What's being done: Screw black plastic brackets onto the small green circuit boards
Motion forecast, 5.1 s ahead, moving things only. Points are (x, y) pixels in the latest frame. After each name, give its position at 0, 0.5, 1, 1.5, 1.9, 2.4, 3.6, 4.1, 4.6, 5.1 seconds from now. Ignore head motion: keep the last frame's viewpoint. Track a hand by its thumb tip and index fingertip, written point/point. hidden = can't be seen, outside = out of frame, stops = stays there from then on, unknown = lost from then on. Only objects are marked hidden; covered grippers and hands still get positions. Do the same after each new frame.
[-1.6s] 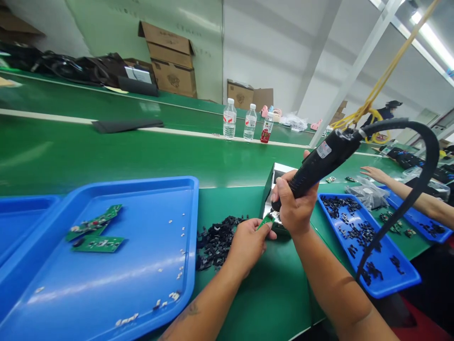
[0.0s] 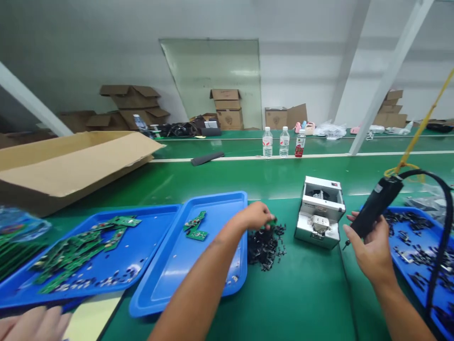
black electric screwdriver: (373, 208) (367, 168) stops
small green circuit board: (272, 223) (297, 181) stops
small green circuit board: (197, 235) (197, 235) (206, 231) (243, 211) (304, 224) (294, 228) (297, 236) (299, 236) (299, 236) (297, 234)
left hand: (278, 215)/(274, 220) (227, 212)/(232, 205) (202, 240)/(211, 230) (244, 201)/(239, 196) (298, 230)/(298, 223) (299, 227)/(300, 231) (299, 237)/(298, 226) (300, 237)/(300, 226) (298, 239)/(301, 231) (298, 236)/(301, 240)
right hand: (344, 225)/(365, 210) (327, 242)/(344, 219) (284, 251)/(285, 246) (288, 248)/(283, 243) (304, 231)/(302, 228) (306, 231)/(301, 227) (303, 235)/(298, 227) stops

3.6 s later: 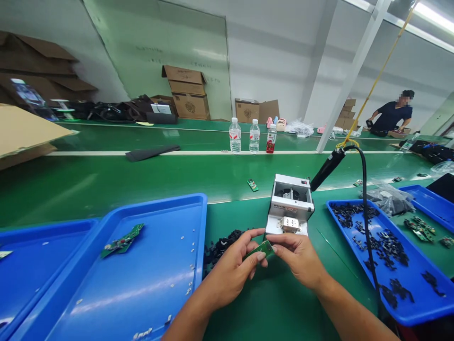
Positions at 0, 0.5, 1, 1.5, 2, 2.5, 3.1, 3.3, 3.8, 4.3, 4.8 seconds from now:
black electric screwdriver: (327, 169) (327, 169) (327, 169) (327, 169) (327, 169) (342, 175) (332, 197) (317, 185) (326, 200) (315, 197) (307, 197)
small green circuit board: (263, 249) (265, 249) (264, 250) (262, 247) (266, 238) (269, 236) stops
black plastic bracket: (270, 242) (269, 240) (271, 242) (269, 241) (268, 233) (270, 232) stops
left hand: (265, 250)/(265, 234) (266, 249)/(267, 233) (265, 251)/(268, 239) (264, 248)/(268, 251) (271, 238)/(270, 245) (275, 237)/(274, 243) stops
right hand: (270, 247)/(265, 236) (271, 244)/(268, 237) (272, 244)/(267, 240) (272, 247)/(267, 239) (331, 200)/(339, 191) (327, 177)/(338, 173) (293, 207)/(310, 190) (287, 198)/(300, 195) (296, 207)/(315, 186) (289, 201)/(311, 180) (287, 199)/(311, 177)

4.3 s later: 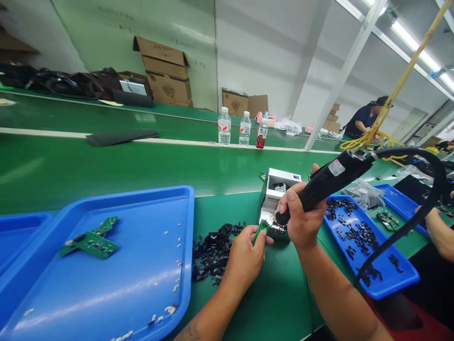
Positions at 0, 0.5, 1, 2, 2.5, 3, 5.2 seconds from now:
black electric screwdriver: (325, 183) (317, 183) (313, 186) (333, 194) (324, 184) (306, 181) (335, 190)
small green circuit board: (261, 229) (259, 231) (258, 231) (258, 230) (259, 231) (259, 231) (246, 221)
black plastic bracket: (264, 224) (264, 224) (264, 223) (264, 223) (265, 223) (265, 224) (247, 212)
left hand: (267, 228)/(268, 235) (267, 228)/(268, 236) (268, 228)/(268, 235) (270, 227)/(268, 233) (269, 228)/(267, 234) (268, 228)/(267, 235) (249, 219)/(247, 221)
right hand: (289, 191)/(311, 172) (287, 189)/(310, 169) (279, 197)/(299, 174) (290, 199)/(315, 179) (288, 193)/(308, 178) (269, 193)/(290, 175) (308, 210)/(345, 193)

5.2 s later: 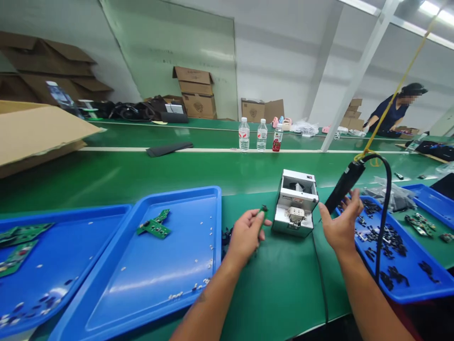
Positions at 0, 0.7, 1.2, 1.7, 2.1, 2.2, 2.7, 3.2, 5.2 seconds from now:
black electric screwdriver: (344, 187) (339, 166) stops
small green circuit board: (262, 211) (253, 183) (264, 183) stops
small green circuit board: (158, 229) (158, 229) (194, 225) (230, 221) (265, 218) (264, 221) (272, 228) (270, 232) (269, 224)
left hand: (266, 213)/(265, 215) (253, 184)/(247, 180) (168, 220)/(141, 224) unknown
right hand: (320, 207)/(357, 190) (256, 258)/(255, 252) (259, 262)/(258, 257) (256, 253)/(254, 253) (278, 225)/(274, 226) (282, 221)/(278, 222) (275, 225)/(273, 228) (275, 226)/(272, 231) unknown

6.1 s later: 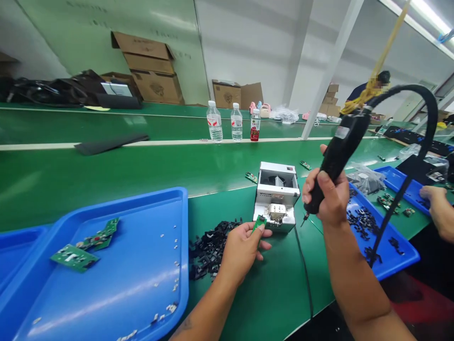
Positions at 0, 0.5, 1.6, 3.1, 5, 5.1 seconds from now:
black electric screwdriver: hidden (292, 173) (274, 175) (269, 195) (323, 178) (322, 178)
small green circuit board: (259, 224) (257, 225) (257, 225) (258, 224) (271, 217) (272, 215)
left hand: (265, 225)/(264, 227) (265, 223)/(264, 229) (265, 224)/(265, 229) (264, 223)/(267, 231) (273, 224)/(272, 234) (269, 226)/(271, 233)
right hand: (315, 172)/(320, 157) (270, 191)/(286, 181) (270, 189)/(283, 185) (257, 204)/(267, 199) (274, 192)/(287, 182) (274, 191)/(285, 184)

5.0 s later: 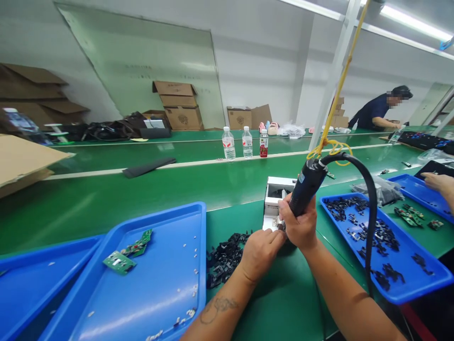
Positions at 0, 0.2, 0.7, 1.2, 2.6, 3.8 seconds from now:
black electric screwdriver: (305, 189) (303, 188) (308, 189) (297, 184) (290, 185) (327, 191)
small green circuit board: (279, 228) (280, 227) (270, 189) (260, 236) (267, 236) (233, 217)
black plastic bracket: hidden hidden (273, 184) (263, 230) (269, 230) (236, 211)
left hand: (281, 235)/(280, 245) (278, 237)/(280, 245) (277, 193)/(273, 192) (265, 231)/(265, 239) (271, 235)/(274, 245) (240, 221)/(240, 220)
right hand: (279, 204)/(290, 194) (279, 203)/(289, 196) (282, 204)/(293, 198) (273, 207)/(282, 200) (257, 208)/(268, 202) (308, 208)/(335, 190)

